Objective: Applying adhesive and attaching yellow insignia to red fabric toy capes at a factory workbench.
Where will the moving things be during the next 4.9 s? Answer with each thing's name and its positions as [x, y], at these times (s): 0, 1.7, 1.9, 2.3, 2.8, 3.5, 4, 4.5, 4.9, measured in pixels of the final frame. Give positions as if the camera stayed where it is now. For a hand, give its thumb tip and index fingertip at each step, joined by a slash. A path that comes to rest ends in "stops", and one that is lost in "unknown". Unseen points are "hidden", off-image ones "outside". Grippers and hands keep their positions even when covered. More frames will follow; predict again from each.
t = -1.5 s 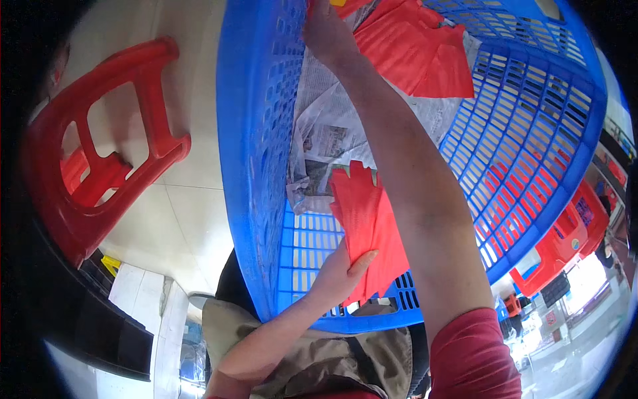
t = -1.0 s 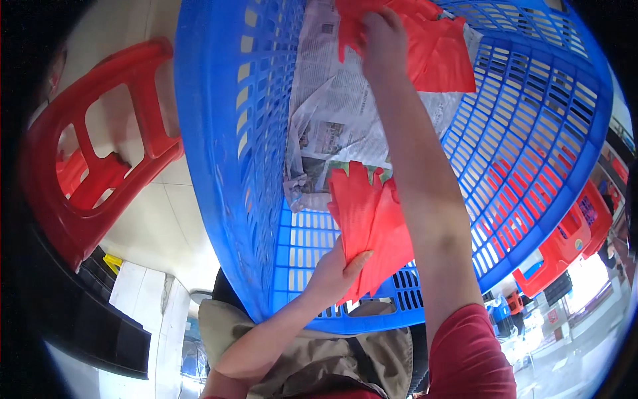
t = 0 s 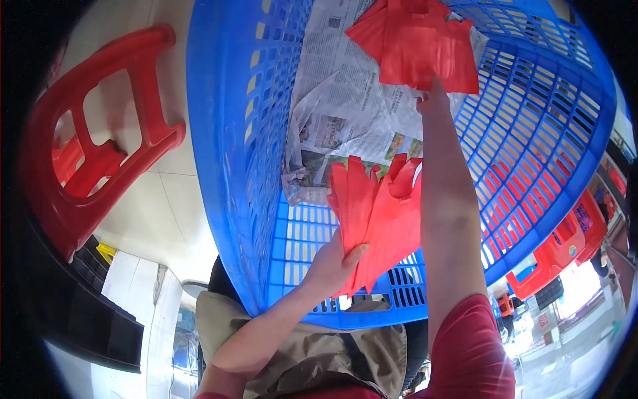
fanned stack of red toy capes: [379, 221] [376, 234] [396, 275] outside outside [93, 393] hidden hidden hidden
loose stack of red toy capes: [419, 48] [445, 73] [502, 129] [552, 336] outside hidden hidden hidden hidden
left hand: [366, 247]/[352, 225] [361, 259]/[358, 232] [385, 303]/[386, 268] outside outside outside/[98, 388] unknown
right hand: [430, 77]/[429, 80] [469, 112]/[452, 106] [512, 207]/[514, 189] [502, 383]/[525, 348] outside unknown

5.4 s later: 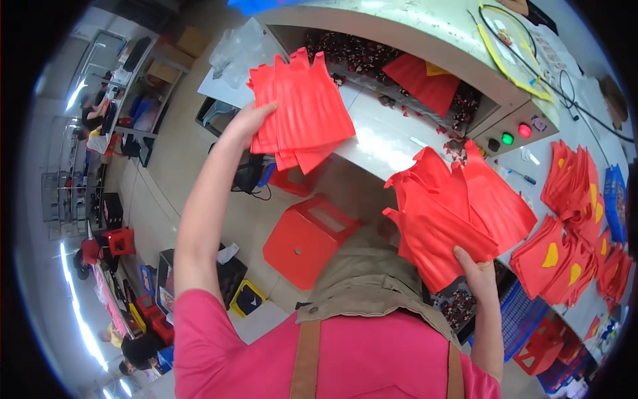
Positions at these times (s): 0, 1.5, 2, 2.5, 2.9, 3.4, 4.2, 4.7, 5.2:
fanned stack of red toy capes: [301, 110] [362, 88] [348, 74] [327, 52] [333, 56] [341, 54] [352, 43] stops
loose stack of red toy capes: [459, 211] [456, 193] [454, 201] [455, 206] [455, 210] [453, 214] [451, 234] [457, 233] [458, 207]
single red cape with yellow insignia: [424, 80] [424, 80] [424, 80] [424, 80] [424, 80] [424, 80] [431, 97] [408, 104] [349, 115]
left hand: [278, 102]/[279, 102] [354, 107]/[344, 95] [363, 109]/[368, 102] [341, 75]/[352, 76] [333, 44]/[337, 43] [337, 38]/[337, 24] [434, 72]/[429, 61] [389, 75]/[393, 65] [361, 121]/[369, 120]
right hand: [457, 251]/[461, 236] [440, 228]/[451, 220] [436, 230]/[450, 227] unknown

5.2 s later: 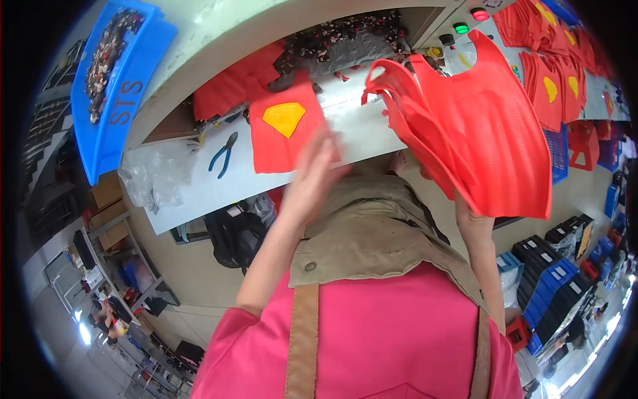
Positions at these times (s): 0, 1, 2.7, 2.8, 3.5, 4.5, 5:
loose stack of red toy capes: [469, 130] [328, 54] [323, 19] stops
red plastic stool: [277, 198] [277, 198] [339, 235] [338, 234] [289, 212] [283, 197] [283, 197]
left hand: [320, 139]/[319, 124] [291, 26]/[307, 17] [358, 224]/[356, 221] [358, 222]/[357, 220] [317, 213]/[317, 208] unknown
right hand: [456, 186]/[460, 172] [352, 70]/[335, 41] [374, 150]/[356, 143] [374, 150]/[356, 143] [359, 152]/[343, 145] [353, 132]/[358, 126] [351, 136]/[354, 133]

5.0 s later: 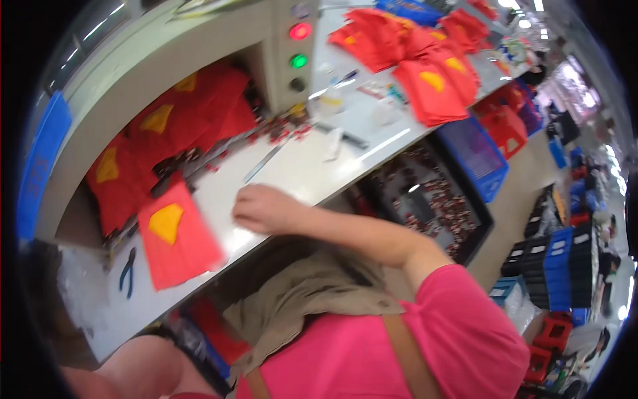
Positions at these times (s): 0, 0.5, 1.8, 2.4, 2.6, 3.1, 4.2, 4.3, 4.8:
single red cape with yellow insignia: [176, 235] [176, 235] [264, 249] [246, 244] [247, 246] [251, 250] [284, 249] [281, 248] [282, 264]
right hand: [238, 228]/[240, 223] [225, 217]/[218, 205] [264, 208]/[250, 207] [267, 202]/[253, 206] [266, 207]/[253, 214] [266, 214]/[254, 220] [293, 243]/[281, 235] [315, 206]/[307, 200] [374, 117]/[387, 108]

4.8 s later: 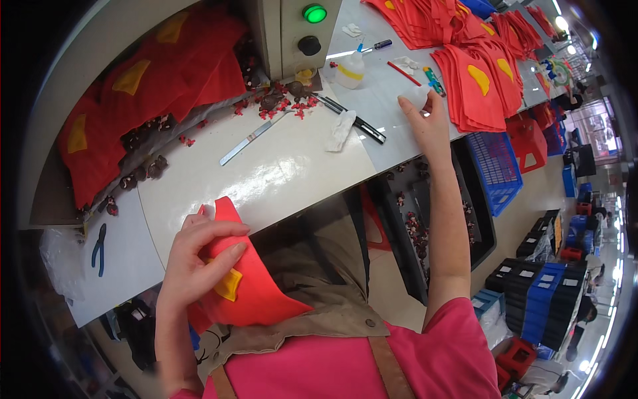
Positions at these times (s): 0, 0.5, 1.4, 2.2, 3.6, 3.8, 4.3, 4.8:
single red cape with yellow insignia: [244, 279] [252, 275] [247, 287] [247, 288] [242, 285] [220, 267] [229, 230] [221, 234]
white glue bottle with blue needle tip: [421, 102] [418, 156] [321, 244] [314, 246] [323, 240] [389, 172] [405, 101] [386, 105]
left hand: [236, 251]/[239, 233] [245, 233]/[261, 223] [248, 242]/[265, 228] [250, 242]/[265, 229] [249, 239]/[264, 224] [213, 213]/[224, 196] [224, 183]/[228, 165] [204, 191]/[201, 186]
right hand: [401, 100]/[420, 92] [405, 170]/[412, 135] [328, 275]/[325, 229] [322, 271]/[317, 232] [333, 269]/[335, 226] [388, 184]/[386, 159] [395, 108]/[404, 102] [287, 129]/[271, 114]

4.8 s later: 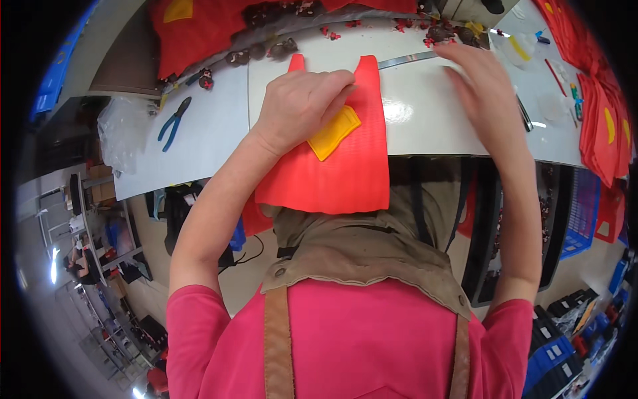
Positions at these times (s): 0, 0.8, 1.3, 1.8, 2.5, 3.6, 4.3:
curved metal tweezers: [411, 59] [413, 105] [337, 197] [294, 130] [301, 129] [303, 99] [298, 90]
left hand: [344, 91]/[345, 84] [340, 144]/[347, 125] [343, 153]/[349, 129] [337, 134]/[335, 127] [341, 114]/[347, 105] [340, 97]/[349, 94] [341, 98]/[351, 102]
right hand: [461, 73]/[452, 51] [440, 125]/[434, 116] [362, 175]/[345, 152] [388, 143]/[387, 129] stops

